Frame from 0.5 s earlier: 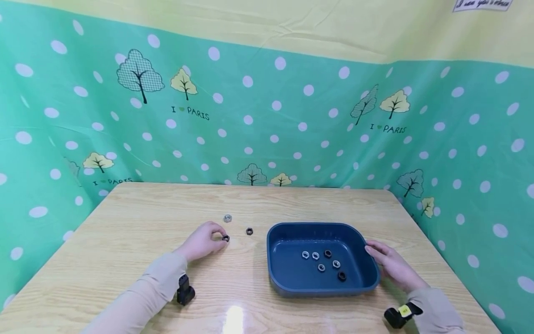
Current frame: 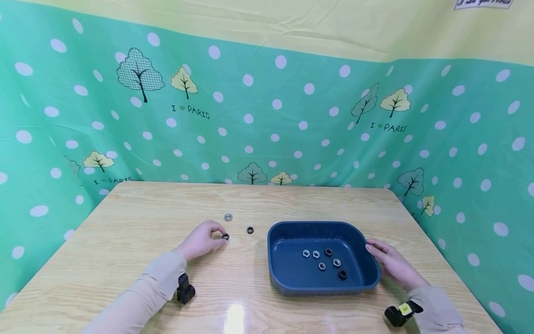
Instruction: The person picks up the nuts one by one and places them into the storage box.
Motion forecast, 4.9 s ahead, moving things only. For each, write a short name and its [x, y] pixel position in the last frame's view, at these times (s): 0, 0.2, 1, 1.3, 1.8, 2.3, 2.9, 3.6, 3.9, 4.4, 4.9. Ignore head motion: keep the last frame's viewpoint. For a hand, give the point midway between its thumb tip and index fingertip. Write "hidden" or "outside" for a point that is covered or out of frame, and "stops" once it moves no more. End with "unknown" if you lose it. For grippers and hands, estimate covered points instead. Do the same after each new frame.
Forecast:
black hex nut: [225, 237] [225, 235] [226, 231] [229, 230] [233, 229] [236, 231] [242, 230] [255, 230] [260, 227] [268, 213] [284, 202]
left hand: [221, 240] [221, 239] [222, 236] [225, 234] [229, 233] [232, 234] [238, 234] [251, 234] [256, 231] [265, 216] [281, 206]

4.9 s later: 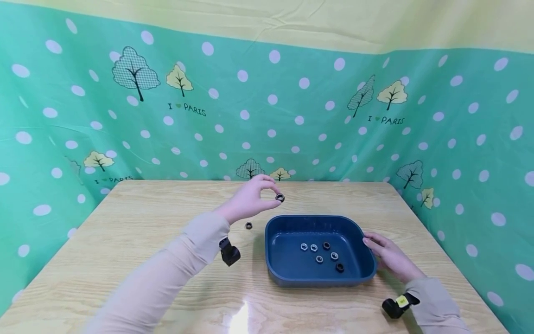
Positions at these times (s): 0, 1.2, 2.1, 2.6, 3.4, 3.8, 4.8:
black hex nut: [279, 198] [303, 192] [315, 208] [328, 219] [334, 239] [331, 253] [328, 270]
left hand: [277, 201] [302, 195] [314, 211] [328, 223] [332, 244] [329, 257] [325, 274]

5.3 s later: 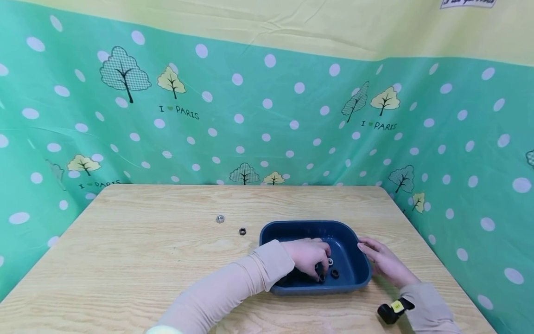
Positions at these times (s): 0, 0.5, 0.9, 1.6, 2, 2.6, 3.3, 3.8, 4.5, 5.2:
left hand: [320, 282] [320, 282] [321, 282] [326, 267] [325, 255] [327, 228] [309, 208] [299, 208] [274, 201] [248, 207]

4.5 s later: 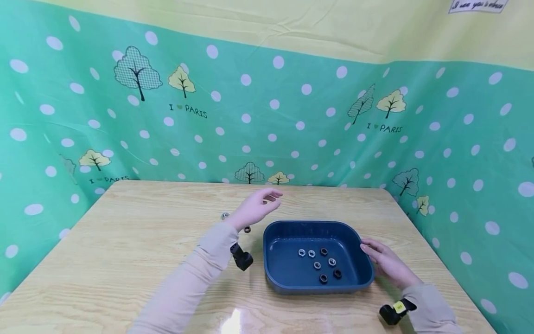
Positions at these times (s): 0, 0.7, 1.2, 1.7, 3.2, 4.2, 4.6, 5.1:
left hand: [279, 199] [254, 205] [237, 212] [233, 224] [244, 232] stops

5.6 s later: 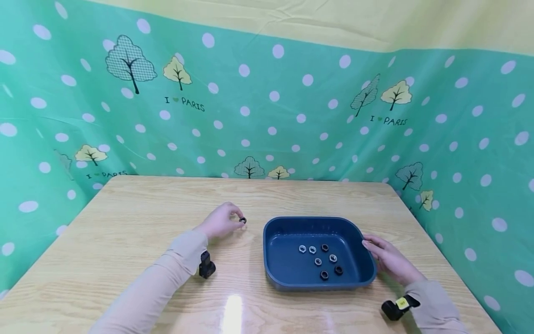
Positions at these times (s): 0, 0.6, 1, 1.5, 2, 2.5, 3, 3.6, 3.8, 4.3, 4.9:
black hex nut: [243, 220] [239, 219] [237, 217] [235, 217] [234, 216] [235, 216] [243, 217] [261, 212] [271, 210] [292, 206] [304, 203]
left hand: [239, 224] [236, 223] [233, 222] [231, 221] [230, 221] [231, 221] [240, 222] [258, 217] [268, 213] [290, 210] [303, 207]

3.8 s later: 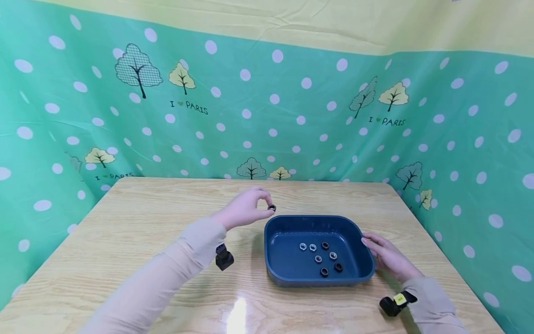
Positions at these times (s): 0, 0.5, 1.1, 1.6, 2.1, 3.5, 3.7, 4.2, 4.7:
black hex nut: [272, 208] [292, 204] [304, 201] [308, 205] [314, 207] [320, 242] [317, 245] [310, 252] [308, 256]
left hand: [269, 211] [290, 207] [303, 205] [307, 209] [313, 211] [318, 247] [315, 251] [307, 257] [304, 260]

